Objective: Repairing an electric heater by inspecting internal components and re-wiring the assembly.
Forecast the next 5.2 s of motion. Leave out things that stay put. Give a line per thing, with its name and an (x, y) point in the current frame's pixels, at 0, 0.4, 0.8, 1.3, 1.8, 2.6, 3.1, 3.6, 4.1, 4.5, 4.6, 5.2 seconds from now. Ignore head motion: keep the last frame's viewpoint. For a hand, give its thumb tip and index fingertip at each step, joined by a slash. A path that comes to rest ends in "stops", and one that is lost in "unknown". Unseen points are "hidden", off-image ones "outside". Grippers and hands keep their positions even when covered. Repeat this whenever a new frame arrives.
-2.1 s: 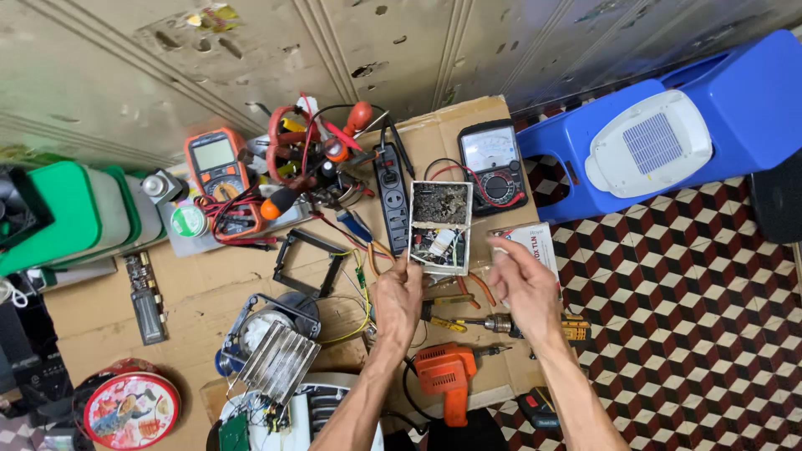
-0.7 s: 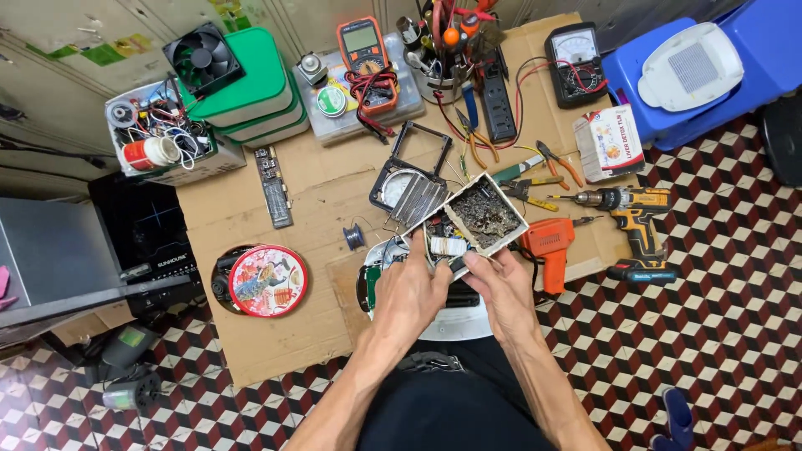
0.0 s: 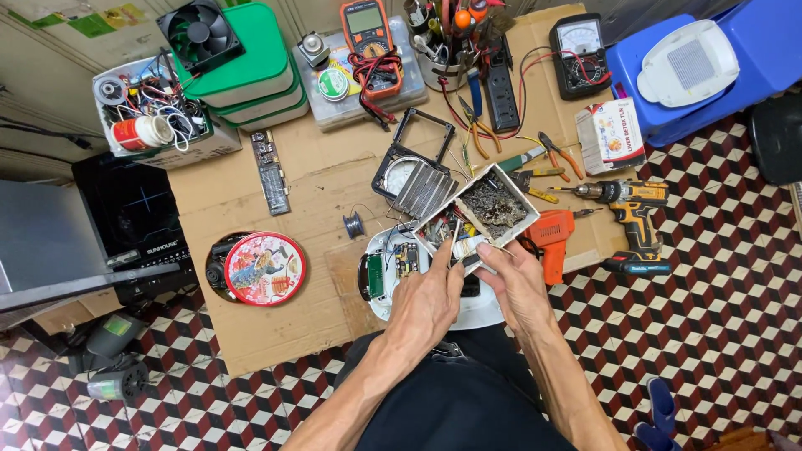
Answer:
white two-compartment parts box: (477, 219) (482, 228) (478, 232) (477, 240) (473, 244) (470, 247) (463, 241) (469, 242) (470, 243) (473, 242) (475, 237) (467, 238)
short white sleeving tube: hidden hidden hidden hidden hidden hidden hidden (418, 253) (404, 259) (347, 224) (351, 232) hidden
left hand: (459, 268)/(445, 239) (467, 290)/(449, 257) (471, 285)/(452, 263) (473, 305)/(462, 275) (471, 293)/(460, 274) (431, 269)/(425, 260) (428, 252)/(426, 245) (405, 248)/(415, 249) (391, 252)/(410, 246) (347, 231)/(354, 219) (345, 230)/(352, 222) (406, 253)/(411, 236)
right hand: (484, 249)/(480, 229) (490, 255)/(485, 235) (490, 259)/(484, 240) (486, 268)/(487, 246) (486, 269)/(479, 250) (480, 269)/(479, 248) (469, 264)/(470, 245) (480, 262)/(474, 249) (481, 265)/(477, 249) (483, 263)/(479, 248) (488, 260)/(480, 244) (483, 256)/(476, 244)

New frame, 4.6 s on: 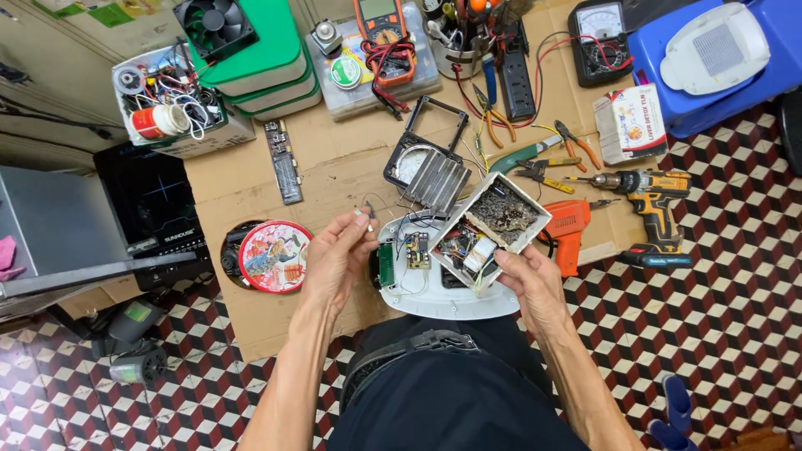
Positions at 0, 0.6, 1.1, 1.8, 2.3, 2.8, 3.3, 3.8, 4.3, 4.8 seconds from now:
white two-compartment parts box: (490, 231) (482, 231) (479, 232) (473, 233) (471, 233) (460, 240) (455, 246) (449, 251) (449, 250) (456, 245)
left hand: (361, 220)/(367, 213) (421, 244)/(426, 228) (447, 288)/(468, 263) (463, 276)/(460, 277) (448, 262)/(450, 259) (446, 276)/(440, 283) (448, 284)/(444, 285) (455, 293)/(462, 292) (459, 296)/(456, 293) (443, 240)/(447, 241)
right hand: (503, 254)/(496, 238) (499, 249)/(491, 238) (495, 251)/(488, 239) (491, 256)/(485, 239) (488, 257)/(479, 236) (479, 257)/(471, 237) (476, 260)/(469, 239) (473, 265)/(469, 243) (472, 261)/(463, 248) (477, 252)/(465, 244)

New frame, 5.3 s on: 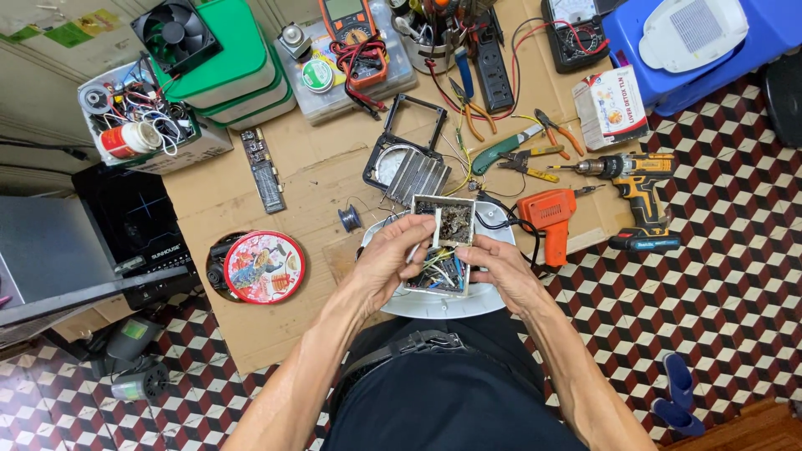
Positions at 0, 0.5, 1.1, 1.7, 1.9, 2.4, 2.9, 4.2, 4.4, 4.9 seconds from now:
white two-compartment parts box: (440, 244) (449, 240) (447, 244) (447, 250) (450, 249) (449, 247) (459, 231) (474, 218) (515, 197) (566, 82)
blue sleeving tube: hidden hidden hidden hidden hidden hidden (473, 258) (470, 232) (484, 213) (532, 190)
long white sleeving tube: (437, 228) (415, 228) (416, 275) hidden hidden hidden hidden hidden hidden (504, 189)
left hand: (429, 224)/(436, 226) (409, 220)/(426, 202) (450, 272)/(445, 285) (450, 293)/(460, 296) (447, 296)/(463, 294) (455, 289)/(454, 289) (468, 262)/(465, 245) (459, 223)/(460, 229) (471, 203)/(473, 209) (520, 179)/(523, 183)
right hand: (462, 250)/(450, 243) (471, 248)/(460, 241) (471, 255)/(460, 236) (470, 260)/(460, 240) (474, 258)/(461, 239) (474, 255)/(462, 240) (484, 240)/(469, 233) (494, 233)/(480, 222) (543, 208)/(527, 198) (589, 77)/(576, 87)

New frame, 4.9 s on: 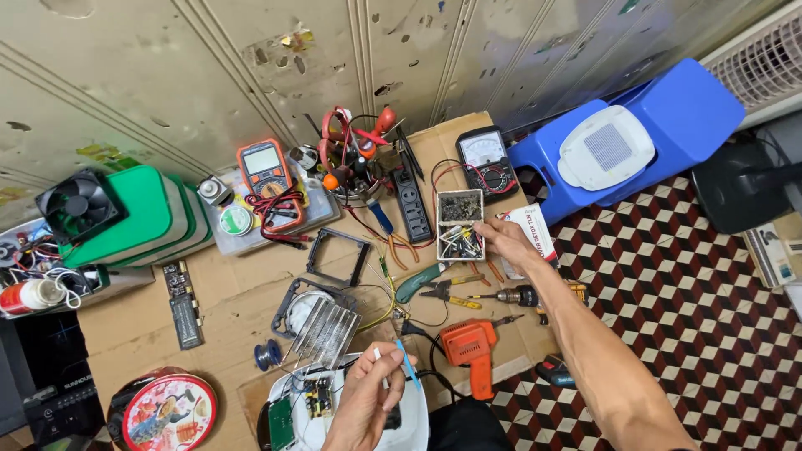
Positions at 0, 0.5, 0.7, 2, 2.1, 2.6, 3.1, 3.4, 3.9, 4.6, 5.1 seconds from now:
white two-compartment parts box: (460, 225) (443, 231) stops
blue sleeving tube: (407, 363) (428, 327) (418, 317) (350, 407) (350, 407) (367, 437) (344, 402) (340, 392) (352, 351) (342, 406) hidden
short white sleeving tube: hidden hidden hidden (351, 420) (351, 420) (348, 422) (345, 424) (369, 403) (404, 372) hidden hidden
long white sleeving tube: (380, 363) (404, 325) (393, 333) (321, 388) (323, 389) (348, 403) (315, 388) (313, 387) (324, 347) (315, 404) outside
thin cream sleeving tube: hidden hidden (486, 276) outside outside (337, 442) outside outside (395, 390) (368, 351) outside
left hand: (396, 353)/(399, 355) (417, 320)/(425, 309) (406, 317)/(415, 308) (335, 392)/(352, 390) (337, 393)/(353, 392) (361, 413)/(388, 407) (330, 391)/(351, 387) (328, 388)/(355, 379) (337, 345)/(362, 331) (325, 398)/(350, 388) outside
right hand: (478, 224)/(471, 226) (474, 255)/(467, 238) (476, 292)/(481, 253) (369, 423)/(369, 403) (373, 421)/(372, 401) (369, 406)/(372, 388) (352, 427)/(356, 413) (347, 415)/(353, 408) (406, 376)/(406, 385) (382, 343)/(374, 343) outside

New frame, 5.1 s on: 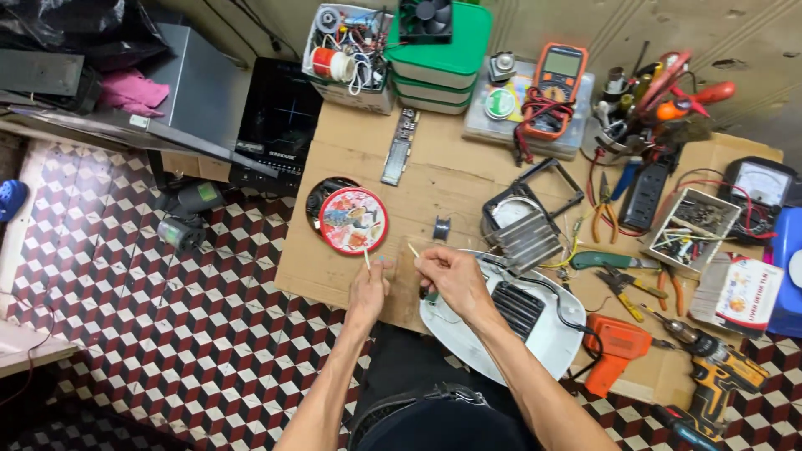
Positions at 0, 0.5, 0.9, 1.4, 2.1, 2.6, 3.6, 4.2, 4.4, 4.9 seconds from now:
round red illustrated tin lid: (353, 220) (353, 220) (341, 213) (321, 205) stops
blue sleeving tube: hidden hidden hidden hidden hidden hidden (405, 254) (421, 256) (423, 258) (426, 261)
short white sleeving tube: hidden hidden hidden hidden hidden (405, 250) (413, 191) stops
long white sleeving tube: (367, 259) (376, 235) (295, 227) (289, 216) (366, 243) hidden hidden hidden hidden hidden
thin cream sleeving tube: (414, 251) (336, 206) (307, 181) (310, 178) (315, 172) stops
left hand: (375, 260)/(386, 267) (374, 242)/(372, 247) (299, 229)/(309, 229) (293, 216)/(309, 221) (368, 249)/(368, 251) (375, 262)/(375, 266) (401, 262)/(415, 254) (415, 262)/(425, 250) (417, 261)/(426, 254) (419, 264)/(428, 256)
right hand: (417, 260)/(415, 264) (394, 236)/(391, 239) (378, 218)/(377, 220) (350, 208)/(353, 211) (400, 228)/(400, 230) (400, 232)/(399, 234) (415, 270)/(419, 260) (423, 267)/(432, 259) (423, 269)/(432, 262) (427, 272)/(437, 264)

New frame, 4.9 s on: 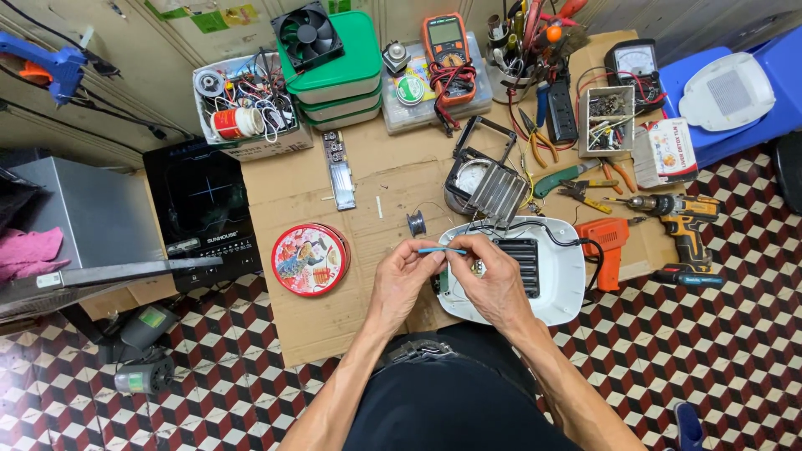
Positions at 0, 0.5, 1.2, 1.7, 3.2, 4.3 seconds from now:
blue sleeving tube: (441, 251) (442, 252) (435, 257) (467, 267) (610, 231) (540, 225)
left hand: (435, 257)/(438, 247) (436, 262)/(437, 246) (437, 269)/(428, 244) (468, 273)/(465, 260) (614, 238)/(606, 230) (537, 225)/(537, 228)
right hand: (449, 257)/(454, 247) (449, 259)/(453, 252) (450, 263)/(452, 261) (478, 270)/(481, 264) (615, 235)/(606, 236) (593, 195)/(591, 184)

